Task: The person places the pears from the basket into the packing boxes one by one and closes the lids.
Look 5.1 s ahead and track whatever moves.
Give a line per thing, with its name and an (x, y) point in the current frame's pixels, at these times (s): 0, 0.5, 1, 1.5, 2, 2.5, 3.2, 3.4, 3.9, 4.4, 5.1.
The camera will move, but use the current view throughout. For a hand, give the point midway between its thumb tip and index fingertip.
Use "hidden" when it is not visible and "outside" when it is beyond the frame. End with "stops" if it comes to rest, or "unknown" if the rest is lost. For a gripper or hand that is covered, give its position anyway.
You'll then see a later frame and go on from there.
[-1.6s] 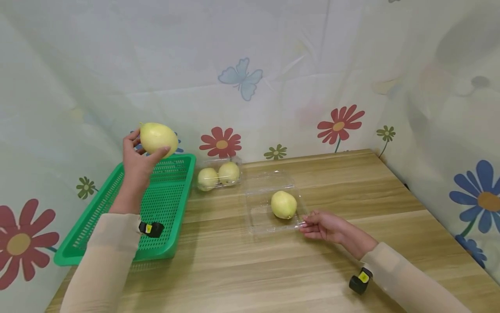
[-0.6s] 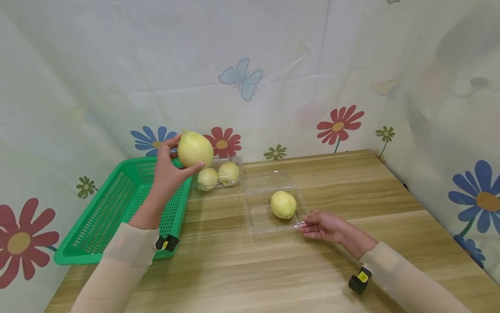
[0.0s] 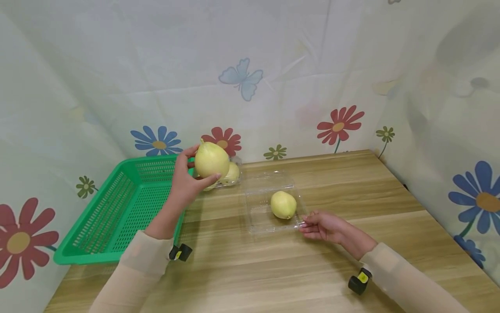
yellow pear: (212, 161) (224, 170) (237, 176) (248, 186) (255, 195) (260, 201) (262, 206) (262, 205) (266, 208) (266, 210) (267, 212)
left hand: (205, 159) (218, 167) (230, 174) (242, 184) (250, 192) (254, 196) (258, 200) (258, 200) (262, 204) (264, 208) (265, 212)

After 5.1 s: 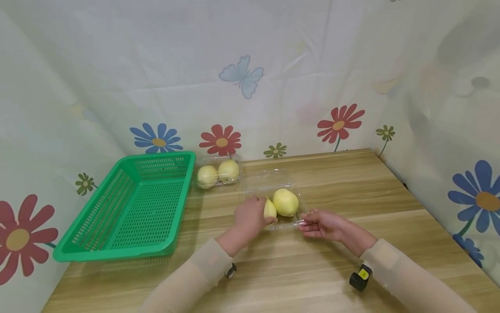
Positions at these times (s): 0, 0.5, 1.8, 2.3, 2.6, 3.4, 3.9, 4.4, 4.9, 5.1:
left hand: (265, 211) (254, 200) (242, 218) (248, 222) (247, 222) (244, 220) (244, 220) (243, 220) (242, 218) (237, 212)
right hand: (296, 216) (300, 215) (293, 170) (287, 179) (286, 182) (288, 179) (286, 175) (287, 179) (291, 183) (292, 185)

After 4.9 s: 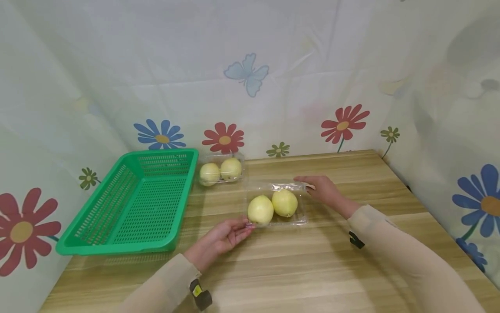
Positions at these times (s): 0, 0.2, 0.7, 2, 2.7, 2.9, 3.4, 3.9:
left hand: (244, 217) (239, 211) (243, 214) (238, 207) (240, 193) (241, 193) (239, 193) (231, 212)
right hand: (294, 183) (295, 185) (295, 187) (299, 184) (297, 219) stops

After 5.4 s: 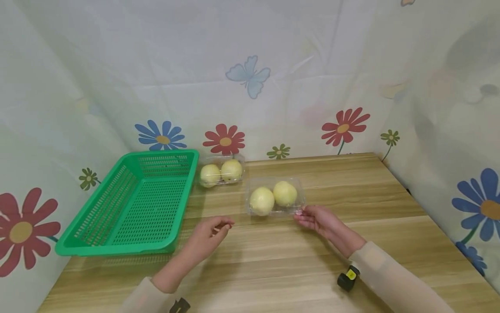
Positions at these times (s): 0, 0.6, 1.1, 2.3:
yellow pear: (262, 201) (262, 194) (262, 188) (260, 177)
clear plastic clamshell box: (275, 198) (275, 191) (275, 186) (271, 174)
yellow pear: (285, 194) (284, 187) (284, 182) (280, 171)
left hand: (228, 223) (230, 226) (232, 228) (238, 231)
right hand: (293, 209) (292, 201) (291, 196) (286, 181)

